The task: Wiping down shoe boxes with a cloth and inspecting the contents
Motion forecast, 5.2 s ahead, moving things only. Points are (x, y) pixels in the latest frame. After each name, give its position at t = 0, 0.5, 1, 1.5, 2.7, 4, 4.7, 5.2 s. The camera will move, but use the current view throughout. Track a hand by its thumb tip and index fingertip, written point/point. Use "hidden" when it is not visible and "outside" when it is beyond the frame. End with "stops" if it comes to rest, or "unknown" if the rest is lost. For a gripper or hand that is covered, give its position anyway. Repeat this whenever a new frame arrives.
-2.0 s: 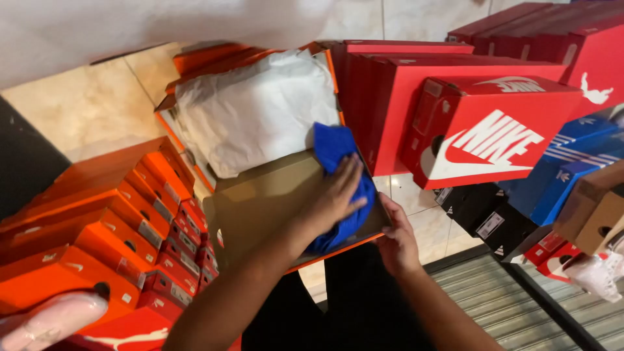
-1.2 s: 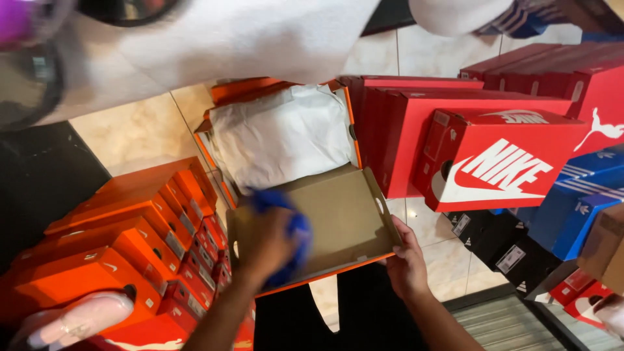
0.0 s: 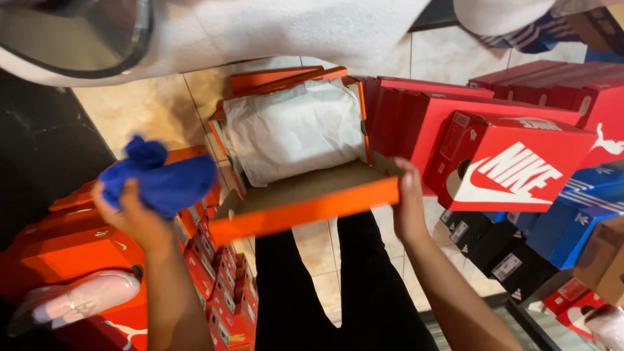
blue cloth: (161, 180) (232, 185) (139, 218) (45, 202) (183, 153) (259, 149) (250, 135) (258, 131)
orange Nike shoe box: (300, 156) (288, 138) (222, 161) (38, 186) (145, 155) (153, 160) stops
orange Nike shoe box: (293, 80) (293, 80) (293, 80) (293, 80) (293, 80) (300, 138) (288, 146) (290, 138)
left hand: (138, 176)/(115, 174) (240, 145)/(232, 145) (140, 179)/(142, 164) (67, 188)/(50, 181) (179, 150)/(172, 152) (266, 169)/(260, 163) (268, 160)/(251, 163) (270, 155)/(252, 155)
right hand: (410, 178)/(398, 163) (331, 104)/(348, 105) (293, 159)/(303, 128) (126, 163)/(134, 133) (181, 139)/(190, 127) (271, 171)/(262, 155) (249, 124)/(261, 121) (260, 123)/(257, 114)

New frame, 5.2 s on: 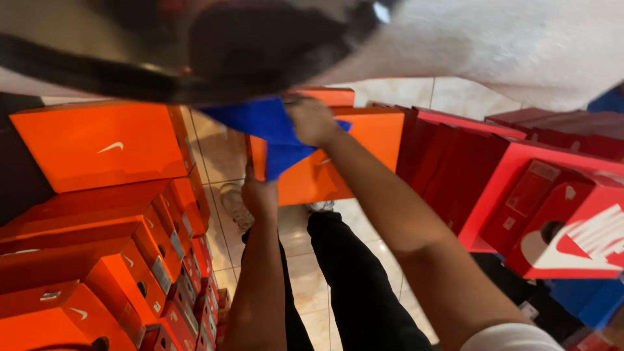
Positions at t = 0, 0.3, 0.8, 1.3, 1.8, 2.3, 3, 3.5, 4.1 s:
blue cloth: (271, 132) (365, 131) (393, 135) (366, 179) (303, 217) (367, 130) (522, 233) (320, 248) (312, 262)
orange Nike shoe box: (327, 156) (321, 158) (320, 145) (322, 149) (344, 149) (331, 143) (344, 176) (346, 182) (344, 181)
left hand: (276, 164)/(249, 159) (281, 158)/(252, 154) (278, 151)/(251, 147) (281, 151)/(254, 144) (304, 149)/(269, 138) (289, 147)/(261, 141) (263, 232)/(267, 217) (283, 252)/(271, 216) (287, 246)/(276, 211)
right hand: (278, 122)/(273, 109) (375, 140)/(396, 122) (391, 139)/(399, 136) (372, 190)/(366, 187) (293, 215)/(283, 202) (349, 125)/(346, 116) (513, 220)/(492, 217) (335, 260)/(321, 244) (334, 254)/(313, 240)

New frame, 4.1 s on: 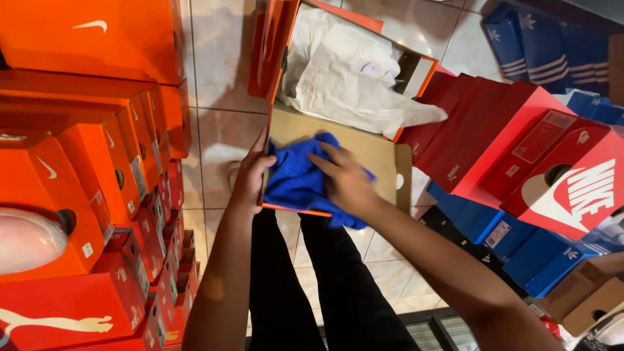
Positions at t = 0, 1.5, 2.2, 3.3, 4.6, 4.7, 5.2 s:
blue cloth: (304, 180) (382, 157) (342, 143) (187, 102) outside (348, 7) (317, 115)
orange Nike shoe box: (341, 112) (334, 70) (286, 67) (69, 67) (100, 69) stops
orange Nike shoe box: (336, 15) (336, 15) (336, 15) (336, 15) (297, 59) (297, 58) (305, 48)
left hand: (279, 159)/(269, 124) (279, 64)/(248, 54) (217, 59)/(189, 48) (124, 67)/(78, 42) (274, 91)/(257, 75) (273, 90)/(255, 74) (276, 82)/(257, 69)
right hand: (327, 175)/(308, 156) (413, 116)/(431, 107) (338, 104)/(344, 90) (134, 79)/(160, 50) outside/(309, 9) (352, 12)/(360, 15) (312, 100)/(302, 90)

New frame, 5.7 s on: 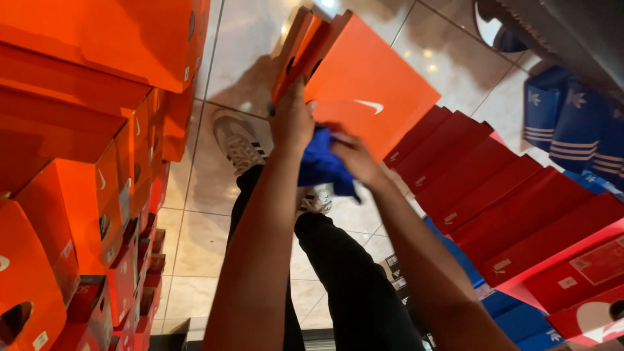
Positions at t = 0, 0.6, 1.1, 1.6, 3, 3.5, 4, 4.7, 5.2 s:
blue cloth: (322, 164) (322, 52) (359, 42) (446, 88) (422, 171) (370, 180) (350, 171) (252, 127) (357, 95)
orange Nike shoe box: (369, 90) (380, 78) (368, 105) (366, 92) (337, 136) (358, 102) (319, 62) (73, 38) (164, 44)
left hand: (314, 99)/(302, 75) (306, 101)/(292, 85) (313, 101)/(283, 69) (318, 95)/(284, 67) (270, 176)/(278, 162) (329, 100)/(310, 69) (255, 53)/(216, 8) (118, 14)/(30, 2) (302, 85)/(287, 60)
right hand: (324, 148)/(318, 138) (293, 57)/(304, 54) (393, 58)/(386, 49) (464, 83)/(468, 73) (440, 173)/(438, 167) (379, 147)/(374, 141) (365, 125)/(367, 116) (242, 85)/(238, 85) (336, 121)/(355, 88)

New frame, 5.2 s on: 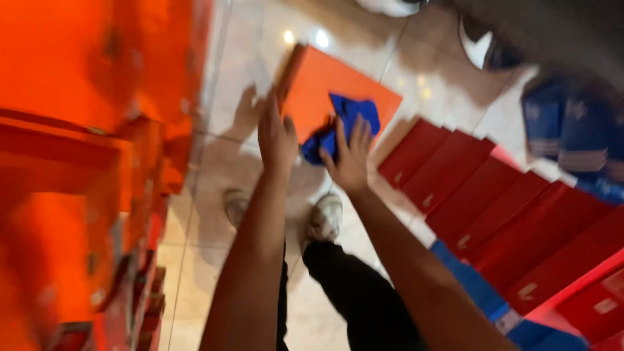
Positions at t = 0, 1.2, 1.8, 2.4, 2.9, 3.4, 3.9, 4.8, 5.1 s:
blue cloth: (341, 127) (349, 126) (373, 156) (290, 109) (282, 93) (231, 153) (265, 216) (251, 180) (246, 131)
orange Nike shoe box: (336, 96) (337, 98) (355, 98) (352, 92) (348, 93) (341, 121) (328, 153) (280, 144) (274, 139)
left hand: (287, 116)/(273, 92) (297, 102)/(282, 84) (311, 97)/(294, 78) (289, 99)/(269, 94) (284, 73)/(263, 62) (220, 150)/(213, 130) (235, 220)/(234, 200) (229, 180)/(200, 157) (221, 185)/(204, 161)
right hand: (321, 150)/(339, 120) (328, 158)/(334, 128) (403, 145)/(410, 133) (361, 99)/(416, 74) (357, 97)/(410, 72) (423, 175)/(411, 156) (287, 243)/(292, 236) (261, 187)/(264, 175) (232, 168)/(239, 138)

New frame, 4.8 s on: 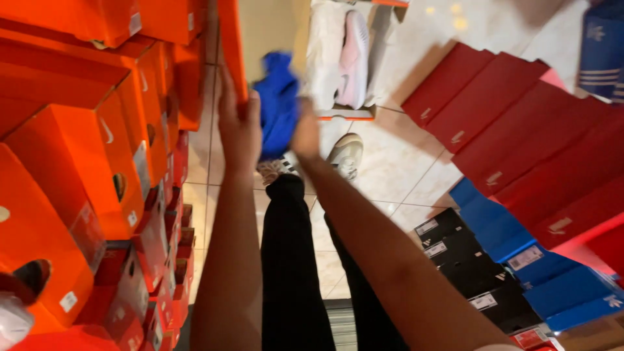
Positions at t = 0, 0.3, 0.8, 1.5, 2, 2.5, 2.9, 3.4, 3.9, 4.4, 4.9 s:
blue cloth: (277, 105) (270, 36) (265, 104) (353, 84) (392, 205) (393, 114) (423, 134) (421, 167) (306, 19) (218, 8) (280, 67)
orange Nike shoe box: (307, 59) (300, 50) (279, 38) (288, 61) (367, 59) (375, 65) (345, 69) (262, 46) outside outside outside
left hand: (253, 94)/(222, 68) (246, 98)/(227, 70) (230, 99)/(205, 77) (251, 86)/(219, 58) (392, 85)/(390, 55) (348, 71)/(333, 50) (320, 113)/(278, 97) (248, 145)/(219, 122) (251, 156)/(164, 169) (280, 100)/(152, 96) (263, 188)/(149, 136)
right hand: (288, 113)/(290, 100) (256, 81)/(262, 44) (280, 126)/(270, 113) (375, 69)/(372, 69) (377, 187)/(384, 190) (394, 91)/(396, 82) (437, 114)/(433, 90) (420, 99)/(440, 62) outside outside (328, 30)/outside

